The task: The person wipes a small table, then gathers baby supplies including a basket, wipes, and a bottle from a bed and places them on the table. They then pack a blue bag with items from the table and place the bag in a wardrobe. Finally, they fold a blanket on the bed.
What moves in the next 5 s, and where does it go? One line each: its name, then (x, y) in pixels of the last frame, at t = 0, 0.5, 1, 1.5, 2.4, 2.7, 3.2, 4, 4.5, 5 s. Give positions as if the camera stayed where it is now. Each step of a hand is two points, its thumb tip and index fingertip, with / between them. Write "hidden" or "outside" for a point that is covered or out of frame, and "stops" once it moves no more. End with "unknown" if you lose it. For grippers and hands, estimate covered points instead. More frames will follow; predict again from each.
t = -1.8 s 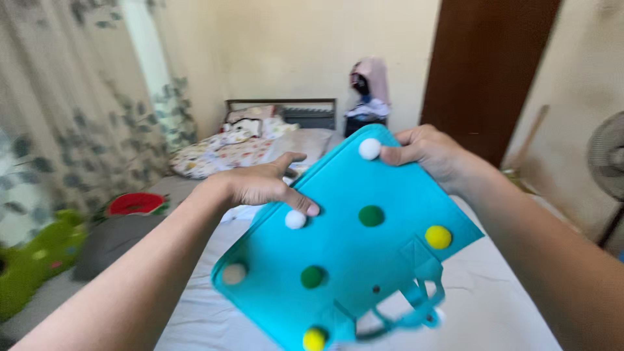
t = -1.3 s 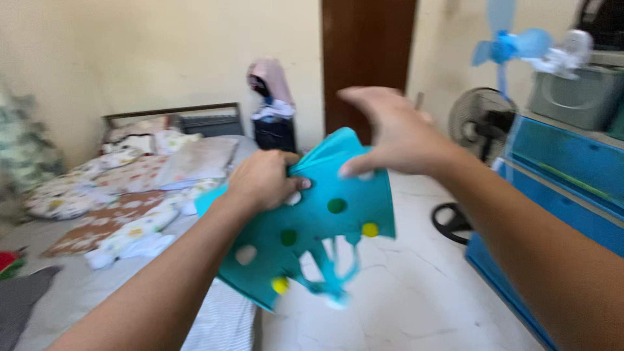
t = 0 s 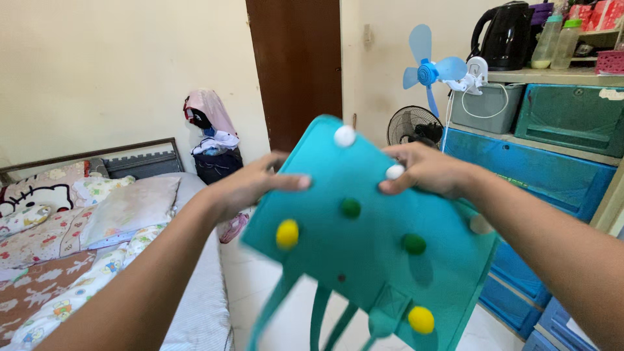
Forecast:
teal felt bag with pom-poms: (371, 234) (385, 210) (352, 244) (311, 290) (316, 290) (318, 292) (315, 301) (322, 293) (318, 302) (308, 293)
left hand: (305, 177)/(294, 165) (221, 229)/(256, 250) (304, 232)/(315, 234) (325, 261)/(317, 242) (236, 280)/(229, 254) (262, 255)/(282, 282) (269, 303)/(259, 279) (299, 287)/(318, 274) (302, 273)/(301, 271) (315, 297)/(324, 256)
right hand: (380, 194)/(363, 172) (398, 171)/(390, 158) (370, 220)/(374, 225) (323, 239)/(314, 250) (382, 217)/(381, 226) (357, 249)/(373, 225) (366, 278)/(333, 272) (346, 275)/(339, 274) (332, 265)/(336, 269) (326, 263)/(317, 266)

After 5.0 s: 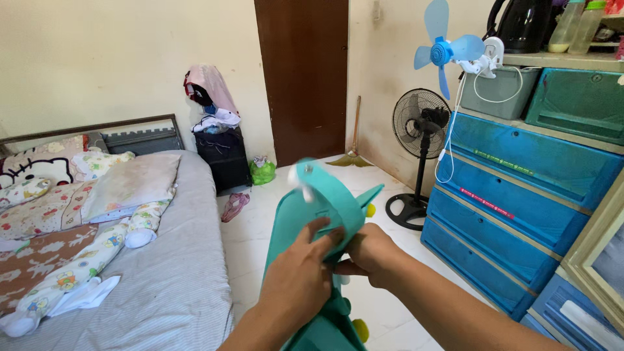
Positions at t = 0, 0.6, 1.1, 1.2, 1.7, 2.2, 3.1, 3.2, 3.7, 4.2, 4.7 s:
teal felt bag with pom-poms: (317, 268) (313, 278) (286, 282) (293, 281) (291, 278) (307, 295) (317, 292) (317, 292) (319, 288) (327, 289) (339, 287)
left hand: (325, 271)/(334, 232) (274, 259)/(285, 220) (255, 263)/(272, 223) (255, 260)/(258, 212) (253, 255)/(242, 214) (288, 259)/(290, 229) (305, 252)/(311, 244) (309, 248)/(309, 239) (310, 254)/(306, 243) (315, 249)/(310, 247) (319, 247)/(318, 244)
right hand: (335, 240)/(326, 243) (328, 228)/(327, 227) (318, 244)/(329, 223) (329, 242)/(344, 230) (347, 244)/(347, 229) (309, 247)/(310, 243) (309, 233)/(309, 225) (306, 235)/(306, 227) (322, 249)/(331, 245) (330, 243)/(332, 241) (336, 249)/(332, 247)

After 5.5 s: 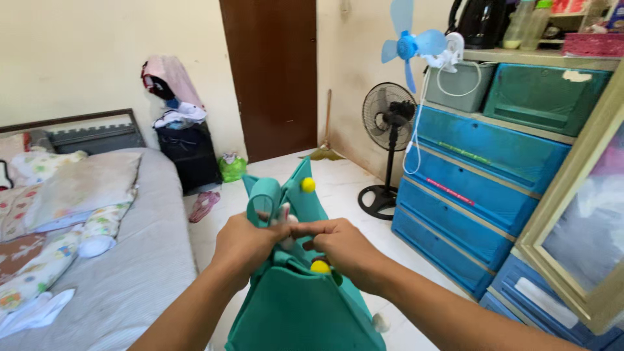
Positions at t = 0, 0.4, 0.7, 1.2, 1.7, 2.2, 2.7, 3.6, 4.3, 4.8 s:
teal felt bag with pom-poms: (300, 278) (314, 270) (307, 277) (316, 257) (364, 277) (442, 267) (567, 202) (595, 247) outside outside
translucent wardrobe door with beige frame: (583, 214) (583, 214) (583, 214) (583, 214) (583, 214) (583, 214) (583, 214) (583, 214) (583, 214) outside
left hand: (291, 225)/(281, 233) (310, 236)/(304, 235) (310, 236)/(303, 230) (272, 217)/(282, 213) (315, 217)/(341, 205) (381, 200)/(399, 203) (481, 183)/(459, 189) (525, 215)/(503, 202) outside outside
right hand: (312, 242)/(286, 234) (305, 234)/(310, 230) (311, 235)/(315, 232) (389, 205)/(377, 191) (487, 228)/(433, 228) (574, 215)/(499, 194) outside outside outside outside

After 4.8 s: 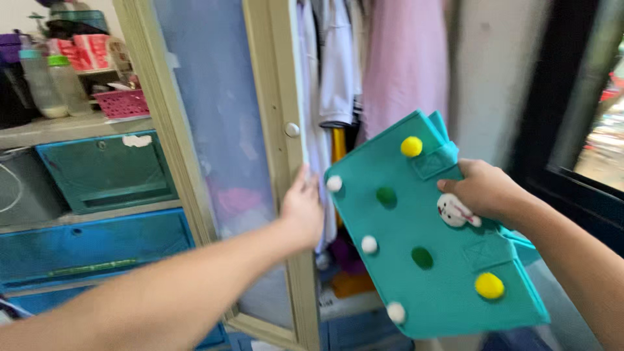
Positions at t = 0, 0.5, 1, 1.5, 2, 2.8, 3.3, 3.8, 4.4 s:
teal felt bag with pom-poms: (429, 234) (345, 209) (294, 133) (334, 123) (344, 134) (358, 181) (334, 150) (303, 119) (301, 117)
translucent wardrobe door with beige frame: (234, 146) (177, 155) (195, 140) stops
left hand: (321, 219)/(321, 196) (327, 241)/(279, 242) (281, 100)/(268, 99) (316, 89)/(311, 87) (314, 109)/(308, 89) (353, 154)/(351, 157) (330, 135)/(323, 130) (309, 92)/(305, 90) (281, 149)/(285, 139)
right hand: (437, 185)/(449, 183) (342, 167)/(346, 163) (314, 120)/(309, 126) (348, 125)/(344, 126) (358, 124)/(357, 127) (366, 158)/(367, 153) (342, 145)/(345, 143) (309, 107)/(309, 104) (292, 169)/(298, 146)

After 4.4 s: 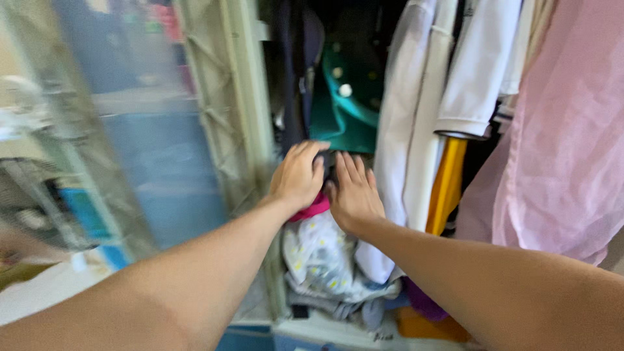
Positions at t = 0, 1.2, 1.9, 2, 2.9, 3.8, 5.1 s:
translucent wardrobe door with beige frame: (146, 137) (194, 159) (177, 183) (170, 190) (306, 176) (294, 182) (313, 204)
left hand: (318, 159)/(324, 146) (139, 199)/(103, 189) (128, 244)/(79, 225) (131, 262)/(73, 242) (352, 297)/(342, 253) (371, 309)/(385, 297) (377, 288)/(394, 265)
right hand: (329, 184)/(340, 154) (167, 253)/(188, 212) (214, 279)/(224, 235) (232, 288)/(241, 241) (383, 241)/(374, 251) (383, 289)/(380, 299) (371, 303)/(369, 306)

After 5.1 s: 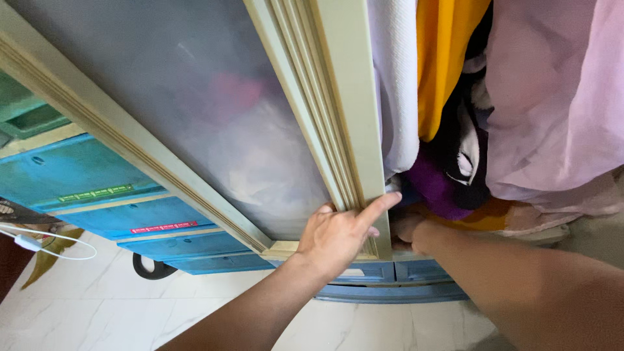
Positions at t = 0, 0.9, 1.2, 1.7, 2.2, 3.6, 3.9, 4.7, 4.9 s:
translucent wardrobe door with beige frame: (234, 117) (189, 94) (225, 86) (240, 62) hidden hidden hidden hidden hidden
left hand: (367, 230)/(395, 194) (351, 235)/(381, 204) (328, 263)/(336, 234) outside/(135, 342) outside unknown
right hand: (383, 223)/(381, 225) (403, 275)/(416, 250) (389, 273)/(394, 222) (239, 336)/(244, 265) outside unknown

